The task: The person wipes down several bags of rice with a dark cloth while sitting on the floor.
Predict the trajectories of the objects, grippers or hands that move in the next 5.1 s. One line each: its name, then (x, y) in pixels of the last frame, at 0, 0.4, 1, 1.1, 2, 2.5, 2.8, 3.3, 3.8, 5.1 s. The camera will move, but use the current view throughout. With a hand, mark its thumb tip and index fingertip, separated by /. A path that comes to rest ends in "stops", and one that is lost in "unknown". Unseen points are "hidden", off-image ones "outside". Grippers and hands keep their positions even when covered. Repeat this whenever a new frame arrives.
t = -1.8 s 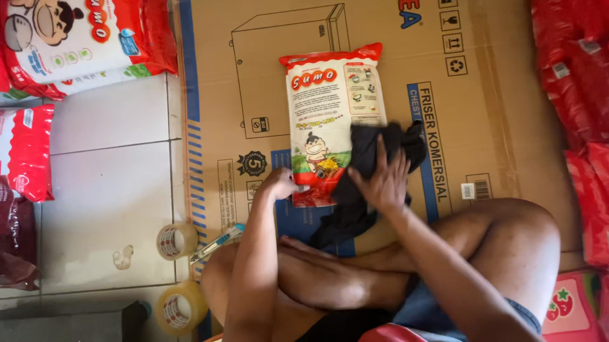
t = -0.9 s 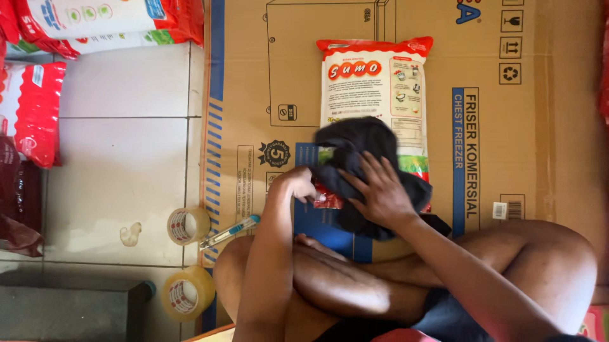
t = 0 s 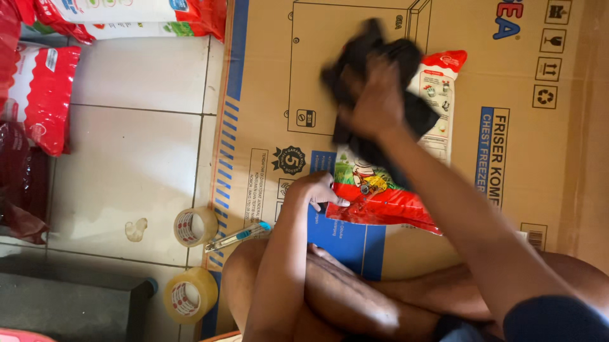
red and white Sumo rice bag: (394, 147) (398, 131) (393, 141) (394, 140) (391, 138) (396, 137) (398, 128) (388, 136) (388, 139) (395, 135)
black cloth: (378, 100) (403, 203) (408, 81) (383, 96) (431, 105) (370, 114) (382, 190) (441, 140) (383, 68) (446, 196)
left hand: (349, 211)/(332, 190) (350, 207)/(327, 206) (351, 210)/(332, 195) (349, 212)/(330, 193) (353, 203)/(332, 195) (343, 213)/(328, 202) (326, 204)/(317, 197) (348, 198)/(334, 192) (351, 194)/(335, 194) (365, 193)/(351, 176)
right hand: (340, 114)/(351, 82) (383, 224)/(391, 190) (369, 79)/(389, 50) (342, 111)/(356, 79) (409, 79)/(444, 61) (333, 143)/(338, 109) (358, 221)/(362, 189) (409, 125)/(450, 96) (338, 76)/(360, 40) (406, 229)/(421, 201)

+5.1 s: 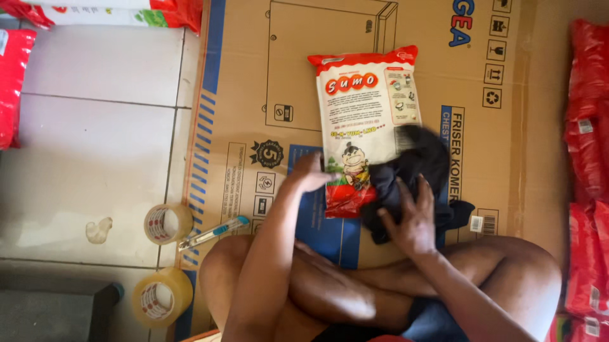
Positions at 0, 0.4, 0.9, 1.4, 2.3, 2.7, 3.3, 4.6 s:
red and white Sumo rice bag: (367, 130) (372, 135) (367, 134) (365, 134) (399, 175) (427, 220) (369, 169) (365, 157)
black cloth: (414, 185) (382, 128) (391, 72) (416, 202) (464, 234) outside (420, 165) (451, 138)
left hand: (341, 185)/(327, 170) (337, 210)/(323, 177) (319, 199)/(308, 166) (328, 202)/(315, 179) (342, 222)/(345, 231) (343, 185)/(339, 213) (369, 193)/(344, 182) (401, 206)/(388, 205)
right hand: (380, 219)/(393, 191) (344, 144)/(354, 106) (358, 64)/(368, 48) (389, 203)/(418, 177) (472, 229)/(459, 221) outside (422, 162)/(414, 158) (433, 155)/(464, 126)

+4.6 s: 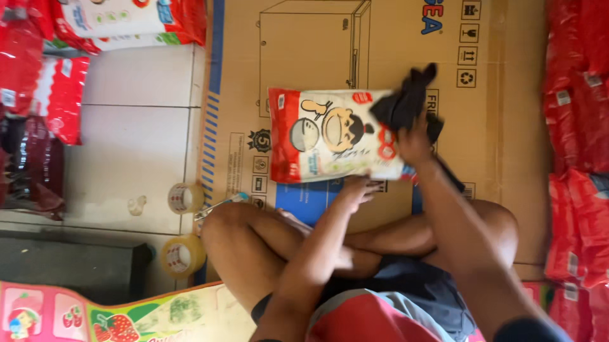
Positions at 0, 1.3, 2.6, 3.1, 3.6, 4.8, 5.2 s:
red and white Sumo rice bag: (341, 135) (338, 132) (347, 127) (341, 139) (350, 132) (346, 128) (338, 121)
black cloth: (411, 112) (386, 149) (332, 117) (381, 96) (308, 107) (315, 160) (416, 137)
left hand: (375, 176)/(368, 178) (297, 182)/(285, 174) (282, 135)/(275, 140) (274, 145)/(276, 149) (277, 144)/(277, 145) (275, 149)/(272, 147) (285, 154)/(280, 153)
right hand: (396, 128)/(422, 101) (345, 168)/(357, 158) (308, 147)/(313, 125) (353, 105)/(369, 88) (280, 130)/(285, 115) (306, 188)/(309, 167) (404, 165)/(413, 150)

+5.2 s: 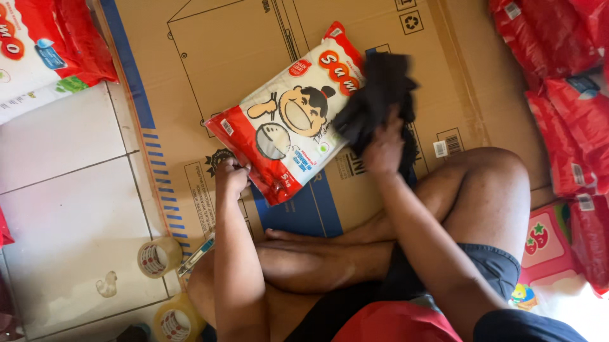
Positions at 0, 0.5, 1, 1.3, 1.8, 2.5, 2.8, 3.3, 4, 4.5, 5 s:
red and white Sumo rice bag: (295, 116) (299, 117) (302, 120) (300, 123) (307, 120) (311, 112) (309, 110) (301, 116) (308, 117) stops
black cloth: (381, 106) (397, 133) (425, 104) (377, 106) (308, 78) (264, 149) (308, 193) (352, 117) (282, 101) (281, 91) (330, 68)
left hand: (251, 170)/(246, 171) (251, 169)/(247, 170) (251, 171)/(247, 173) (249, 168)/(246, 171) (239, 161)/(240, 166) (231, 162)/(234, 151) (240, 151)/(237, 149) (235, 152)/(237, 150) (232, 154)/(228, 148) (237, 154)/(230, 153) (241, 154)/(239, 151)
right hand: (379, 138)/(382, 120) (391, 135)/(410, 126) (436, 76)/(437, 80) (356, 99)/(377, 88) (269, 89)/(288, 77) (263, 188)/(255, 162) (322, 238)/(313, 219) (340, 134)/(349, 114) (247, 136)/(252, 113) (251, 123)/(267, 109) (293, 93)/(308, 72)

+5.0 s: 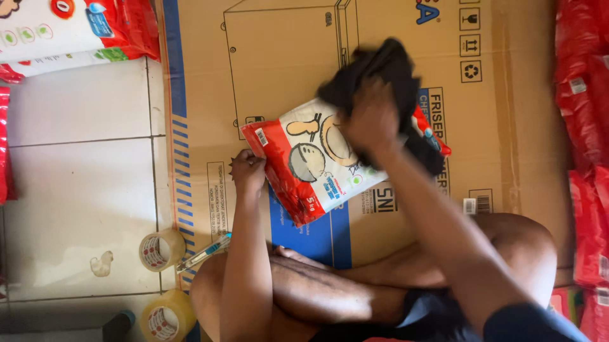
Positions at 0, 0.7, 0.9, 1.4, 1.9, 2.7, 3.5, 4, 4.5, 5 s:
red and white Sumo rice bag: (343, 143) (333, 139) (339, 140) (345, 142) (342, 142) (342, 148) (347, 158) (368, 156) (353, 131) (350, 119)
black cloth: (381, 100) (432, 152) (391, 159) (303, 133) (385, 86) (418, 157) (429, 133) (398, 197) (411, 108) (422, 168)
left hand: (265, 162)/(264, 157) (270, 157)/(263, 162) (269, 155)/(262, 160) (256, 159)/(249, 150) (264, 156)/(259, 153) (298, 150)/(282, 157) (285, 146)/(280, 158) (304, 137)/(291, 121) (331, 180)/(295, 171) (339, 170)/(303, 156)
right hand: (336, 116)/(356, 97) (404, 141)/(421, 137) (345, 178)/(372, 162) (254, 165)/(254, 137) (356, 83)/(377, 81) (402, 138)/(418, 140) (393, 124)/(421, 116) (343, 214)/(360, 197) (373, 123)/(390, 94) (383, 204)/(398, 176)

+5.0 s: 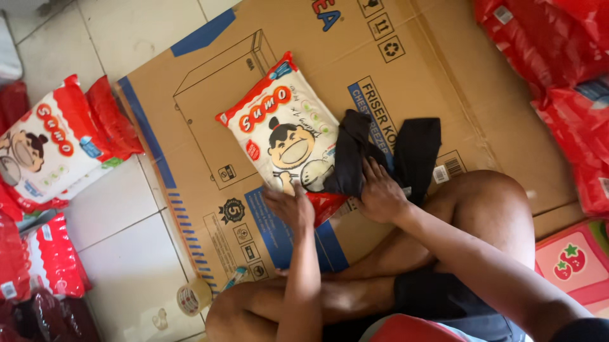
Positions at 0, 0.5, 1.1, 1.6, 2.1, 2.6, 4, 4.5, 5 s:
red and white Sumo rice bag: (293, 141) (293, 145) (290, 141) (288, 147) (282, 140) (283, 149) (289, 148) (291, 144) (284, 142)
black cloth: (376, 157) (323, 124) (355, 146) (307, 101) (338, 146) (298, 109) (277, 85) (302, 106) (350, 142)
left hand: (300, 188)/(266, 187) (290, 175)/(260, 173) (291, 175)/(261, 174) (290, 183)/(262, 174) (299, 209)/(277, 206) stops
right hand: (351, 202)/(358, 172) (276, 121)/(292, 92) (321, 163)/(326, 132) (262, 92)/(286, 67) (300, 161)/(312, 127) (248, 110)/(269, 80) (281, 54)/(289, 50) (319, 101)/(329, 101) (325, 176)/(325, 151)

